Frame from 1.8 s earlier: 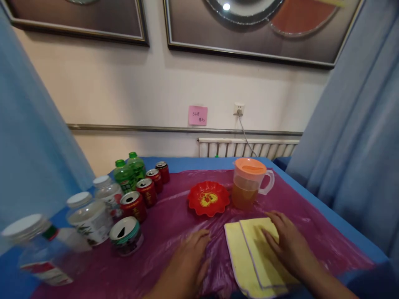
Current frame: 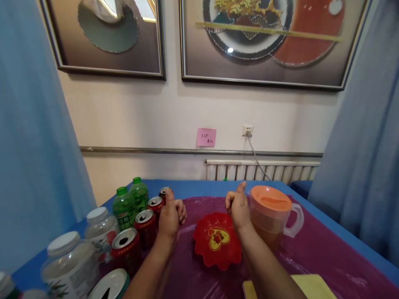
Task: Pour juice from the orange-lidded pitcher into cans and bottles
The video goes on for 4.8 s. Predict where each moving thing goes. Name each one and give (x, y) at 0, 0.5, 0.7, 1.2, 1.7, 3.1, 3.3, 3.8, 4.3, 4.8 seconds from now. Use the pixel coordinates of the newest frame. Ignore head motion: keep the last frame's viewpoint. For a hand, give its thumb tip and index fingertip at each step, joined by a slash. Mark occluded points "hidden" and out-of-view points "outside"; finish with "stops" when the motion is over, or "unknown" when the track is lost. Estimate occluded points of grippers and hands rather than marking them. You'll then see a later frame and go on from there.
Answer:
teal green drink can: (110, 287) (110, 287) (110, 287) (110, 287) (110, 287) (217, 232) (202, 221) (192, 216) (192, 215) (203, 222)
red scalloped plastic dish: (217, 240) (217, 240) (217, 240) (217, 240) (217, 240) (217, 240) (217, 240) (219, 239) (219, 227) (217, 241)
left hand: (169, 190)/(179, 216) (174, 187)/(181, 213) (176, 187)/(181, 214) (186, 200)/(191, 226) outside/(111, 273) (221, 244)/(216, 218) (210, 226)/(199, 212) (201, 217)/(190, 209) (202, 218)/(188, 207) (211, 228)/(198, 211)
right hand: (246, 184)/(228, 208) (247, 186)/(229, 209) (246, 186)/(229, 210) (243, 187)/(226, 211) (217, 204)/(209, 236) (218, 249)/(220, 222) (230, 237)/(226, 230) (225, 270)/(224, 274) (219, 258)/(219, 269) (207, 273)/(214, 280)

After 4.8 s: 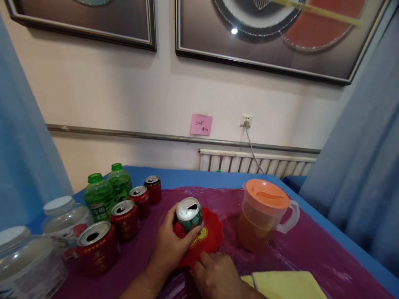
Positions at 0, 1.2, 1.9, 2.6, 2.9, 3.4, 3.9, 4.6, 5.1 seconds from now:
teal green drink can: (190, 216) (192, 215) (192, 218) (192, 222) (192, 223) stops
red scalloped plastic dish: (203, 236) (197, 253) stops
orange-lidded pitcher: (261, 216) (261, 216) (247, 204) (229, 188) (238, 208) (242, 207) (239, 212) (237, 215) (238, 218)
left hand: (197, 224)/(183, 204) (198, 223)/(188, 203) (195, 229)/(187, 206) (194, 237)/(188, 210) (197, 237)/(188, 209) (197, 240)/(190, 211) (197, 241)/(192, 212) (197, 240)/(193, 213) (199, 242)/(196, 216)
right hand: (191, 269)/(197, 277) (292, 236)/(296, 225) unknown

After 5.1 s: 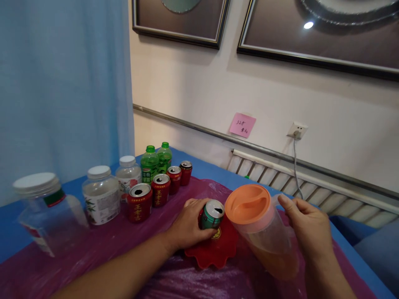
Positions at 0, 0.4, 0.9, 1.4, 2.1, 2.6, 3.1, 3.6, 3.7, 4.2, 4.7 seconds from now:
left hand: (213, 233)/(216, 207) (214, 235)/(217, 209) (215, 237)/(217, 211) (215, 237)/(217, 211) (216, 240)/(218, 213) (216, 242)/(219, 214) (218, 244)/(219, 215) stops
right hand: (279, 196)/(291, 219) (278, 197)/(290, 219) (275, 198)/(288, 219) (276, 199)/(290, 221) (276, 201)/(289, 223) (275, 203)/(287, 222) (274, 203)/(285, 221) (274, 204)/(288, 225) stops

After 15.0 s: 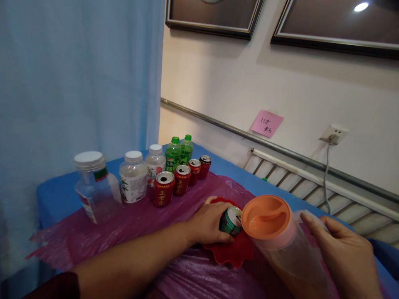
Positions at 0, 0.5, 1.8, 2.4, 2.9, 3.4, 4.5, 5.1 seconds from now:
right hand: (302, 215)/(312, 237) (303, 215)/(312, 236) (303, 215)/(320, 241) (302, 214)/(318, 240) (303, 215)/(319, 241) (303, 215)/(318, 241) (303, 215)/(320, 242) (304, 216)/(315, 239)

